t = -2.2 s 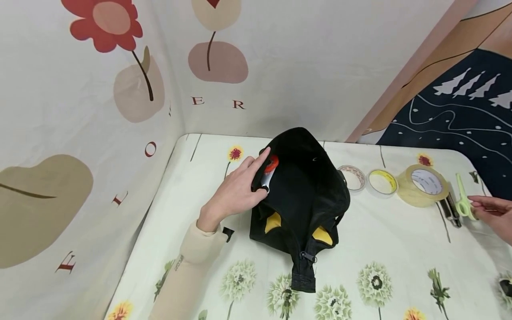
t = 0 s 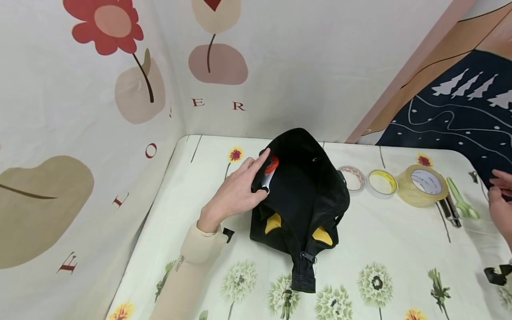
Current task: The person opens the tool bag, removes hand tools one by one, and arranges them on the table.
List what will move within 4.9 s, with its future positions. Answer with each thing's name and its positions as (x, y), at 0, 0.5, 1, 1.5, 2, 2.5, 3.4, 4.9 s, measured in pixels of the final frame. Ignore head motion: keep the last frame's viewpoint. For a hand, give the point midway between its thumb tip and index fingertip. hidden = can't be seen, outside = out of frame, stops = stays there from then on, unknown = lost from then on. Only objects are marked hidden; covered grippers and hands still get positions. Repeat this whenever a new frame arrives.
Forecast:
right hand: (493, 178) (443, 147) (375, 142) (319, 144) (277, 165) (270, 168) (262, 179) (262, 185)

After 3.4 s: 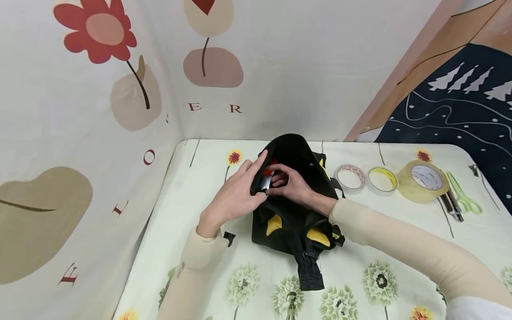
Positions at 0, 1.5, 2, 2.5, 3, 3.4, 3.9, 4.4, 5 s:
silver utility knife: (266, 182) (273, 187) (281, 183) (282, 181) (282, 179) (283, 180) (287, 177) (291, 170) (305, 163)
right hand: (261, 181) (262, 187) (269, 186) (273, 180) (272, 180) (274, 181) (279, 179) (283, 174) (299, 170)

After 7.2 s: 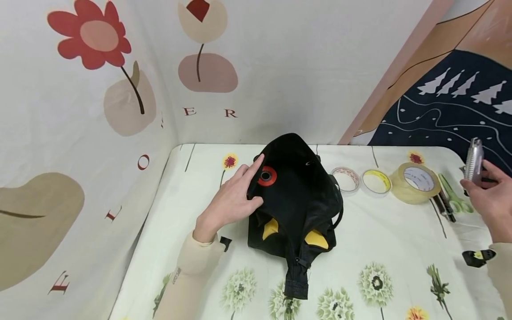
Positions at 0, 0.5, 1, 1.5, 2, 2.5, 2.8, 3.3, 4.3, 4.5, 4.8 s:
silver utility knife: (474, 164) (473, 179) (465, 187) (464, 188) (473, 193) stops
right hand: (471, 171) (475, 188) (473, 197) (473, 197) (482, 178) (424, 136) (376, 131) (294, 140) (262, 173) stops

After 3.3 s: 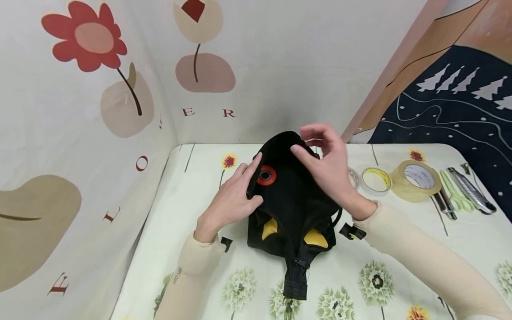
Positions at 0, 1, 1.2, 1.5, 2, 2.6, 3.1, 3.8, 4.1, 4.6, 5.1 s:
red tape roll: (266, 175) (266, 175) (266, 175) (266, 176) (266, 176) (265, 180) (272, 181) (288, 184) (310, 178) (362, 169) (399, 165)
right hand: (291, 139) (261, 172) (259, 173) (258, 174) (256, 177) (260, 181) (267, 185) (288, 192) (310, 189) (361, 180) (397, 177)

